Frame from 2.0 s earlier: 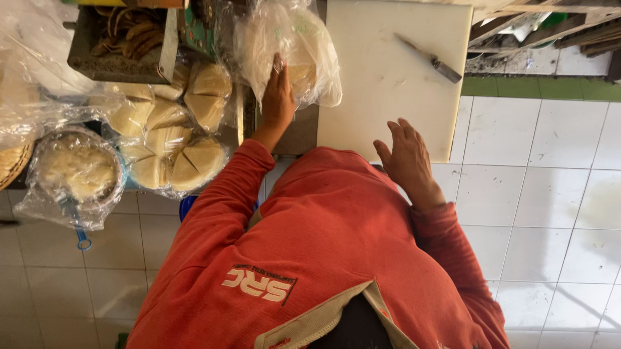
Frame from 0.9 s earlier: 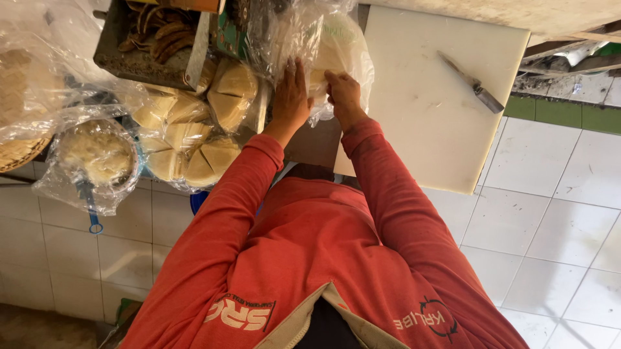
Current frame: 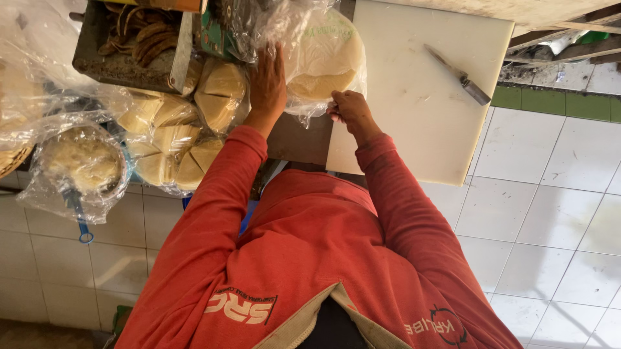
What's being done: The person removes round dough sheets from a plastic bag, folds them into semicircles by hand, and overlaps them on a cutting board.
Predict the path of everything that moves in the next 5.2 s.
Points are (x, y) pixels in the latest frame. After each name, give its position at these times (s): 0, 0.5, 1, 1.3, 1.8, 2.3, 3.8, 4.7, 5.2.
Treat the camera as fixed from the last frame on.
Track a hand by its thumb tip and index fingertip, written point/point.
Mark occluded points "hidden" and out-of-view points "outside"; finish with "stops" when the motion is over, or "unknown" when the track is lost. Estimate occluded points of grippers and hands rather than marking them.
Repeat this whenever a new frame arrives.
large stack of round dough sheets: (322, 74) (345, 121) (449, 176) (432, 194) (424, 195) (397, 180) (450, 193) (386, 169) (373, 163)
clear plastic wrapper: (320, 85) (339, 132) (450, 182) (441, 205) (432, 212) (406, 186) (453, 205) (389, 180) (376, 176)
translucent plastic bag of dough sheets: (312, 53) (315, 58) (326, 79) (310, 107) stops
left hand: (272, 78)/(276, 43) (275, 72)/(272, 44) (305, 108)/(317, 78) (375, 139)/(382, 121) (423, 184)/(433, 158) (373, 171)/(380, 143) (407, 177)/(424, 157) (352, 144)/(345, 144) (389, 187)/(387, 186)
right hand: (334, 91)/(334, 101) (375, 147)/(378, 143) (488, 230)/(482, 211) (495, 268)/(480, 233) (472, 231)/(467, 240) (428, 213)/(459, 190) (517, 232)/(517, 199) (418, 213)/(416, 213) (388, 205)/(389, 205)

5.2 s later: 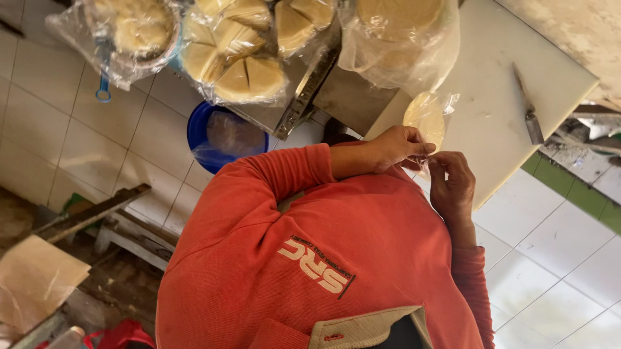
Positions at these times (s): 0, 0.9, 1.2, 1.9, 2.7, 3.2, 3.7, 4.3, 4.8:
large stack of round dough sheets: (425, 121) (442, 119) (399, 104) (438, 112) (470, 149) (489, 167) (534, 217) (500, 183) (493, 155)
clear plastic wrapper: (430, 129) (458, 129) (448, 119) (442, 141) (484, 200) (473, 176) (453, 71) (474, 23) (479, 43)
left hand: (437, 145)/(428, 149) (430, 113)/(433, 119) (437, 103)/(438, 115) (473, 206)/(482, 200) (477, 90)/(475, 103) (511, 66)/(486, 86) outside/(424, 1) (458, 42)/(458, 23) (477, 139)/(478, 99)
right hand: (431, 159)/(433, 158) (479, 166)/(483, 168) (477, 166)/(486, 170) (421, 131)/(462, 93) (479, 170)/(527, 166) (476, 202)/(514, 191) (515, 255)/(526, 250) (515, 227)/(523, 213) (508, 211)/(499, 176)

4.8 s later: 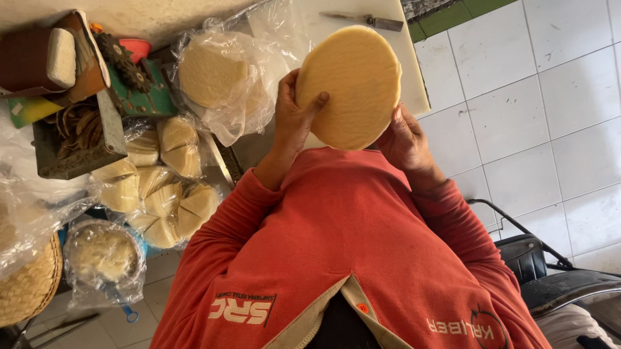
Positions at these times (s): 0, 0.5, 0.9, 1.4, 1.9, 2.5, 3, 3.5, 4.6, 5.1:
large stack of round dough sheets: (348, 87) (360, 88) (338, 105) (319, 107) (352, 92) (415, 89) (381, 128) (393, 108) (377, 89) (374, 80)
small round dough sheet: hidden hidden hidden hidden (308, 114) (271, 102) stops
left hand: (325, 93)/(303, 70) (303, 109)/(309, 87) (311, 116)/(304, 84) (310, 121)/(317, 104) (297, 118)/(309, 119) (269, 90)/(247, 80) (359, 126)/(366, 113) (386, 129)/(396, 82) (355, 108)/(360, 76) (374, 98)/(364, 44)
right hand: (399, 107)/(372, 91) (412, 79)/(381, 70) (364, 98)/(361, 79) (347, 114)/(339, 100) (362, 119)/(355, 108) (436, 99)/(435, 86) (409, 126)/(402, 106) (398, 101)/(408, 58) (417, 69)/(411, 54) (394, 87)/(394, 58)

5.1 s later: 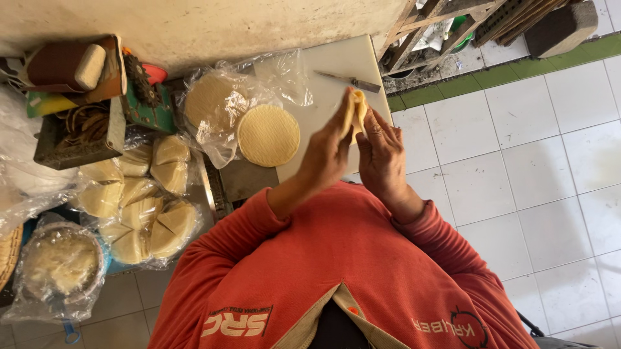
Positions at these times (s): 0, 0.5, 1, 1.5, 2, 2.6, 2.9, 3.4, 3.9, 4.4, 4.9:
large stack of round dough sheets: (355, 114) (353, 121) (347, 126) (341, 127) (346, 133) (343, 129) (346, 127) (338, 118) (330, 122) (331, 122) (337, 125)
left hand: (355, 129)/(349, 86) (353, 140)/(357, 99) (327, 132)/(330, 101) (345, 137)/(342, 95) (347, 134)/(348, 92) (332, 131)/(331, 90) (342, 125)/(339, 95) (341, 129)/(337, 91) (323, 114)/(325, 87) (335, 132)/(330, 91) (321, 127)/(327, 102)
right hand: (370, 122)/(371, 101) (388, 134)/(372, 92) (379, 107)/(370, 95) (350, 126)/(355, 97) (354, 117)/(353, 88) (359, 95)/(354, 70) (360, 107)/(357, 86) (351, 102)/(353, 72) (350, 105)/(349, 80) (347, 103)/(353, 66) (361, 95)/(350, 79)

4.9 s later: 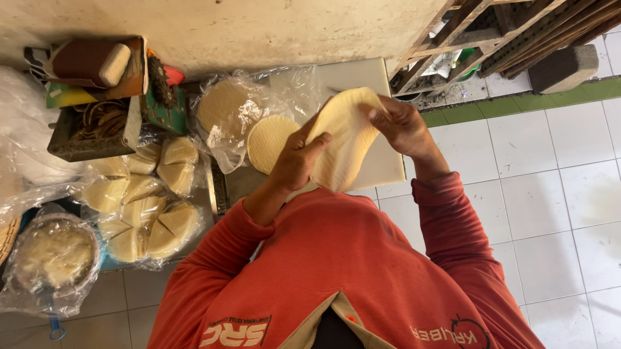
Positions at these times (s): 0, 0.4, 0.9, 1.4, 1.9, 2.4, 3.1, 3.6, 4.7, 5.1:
large stack of round dough sheets: (344, 136) (334, 140) (346, 131) (333, 133) (345, 135) (338, 139) (331, 133) (326, 130) (339, 124) (337, 132)
left hand: (329, 137)/(336, 113) (331, 126)/(338, 103) (343, 136)/(344, 96) (320, 123)/(325, 95) (344, 140)/(341, 104) (335, 145)/(336, 111) (333, 137)/(329, 105) (332, 136)/(324, 102) (341, 135)/(338, 98) (326, 128)/(326, 101)
right hand: (370, 110)/(360, 93) (350, 124)/(349, 106) (355, 115)/(358, 91) (360, 111)/(358, 89) (347, 116)/(358, 83) (353, 107)/(350, 81) (339, 121)/(344, 88) (332, 128)/(335, 99) (346, 120)/(356, 89) (360, 106)/(353, 89)

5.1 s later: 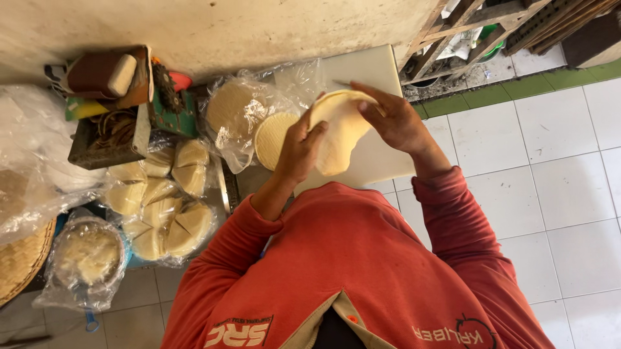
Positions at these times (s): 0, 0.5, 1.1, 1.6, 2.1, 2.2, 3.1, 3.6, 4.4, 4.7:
large stack of round dough sheets: (339, 129) (346, 131) (333, 119) (337, 125) (343, 113) (343, 113) (337, 118) (348, 127) (353, 123) (349, 127)
left hand: (327, 126)/(327, 98) (343, 132)/(345, 105) (335, 126)/(334, 97) (338, 114)/(340, 90) (351, 127)/(349, 93) (349, 128)/(346, 94) (339, 126)/(332, 84) (337, 125)/(343, 93) (352, 132)/(352, 91) (336, 121)/(343, 99)
right hand: (360, 102)/(354, 85) (350, 111)/(352, 86) (345, 107)/(348, 79) (355, 112)/(354, 92) (352, 116)/(363, 86) (358, 105)/(366, 74) (344, 125)/(349, 90) (376, 88)/(363, 72) (364, 109)/(368, 78) (370, 102)/(361, 83)

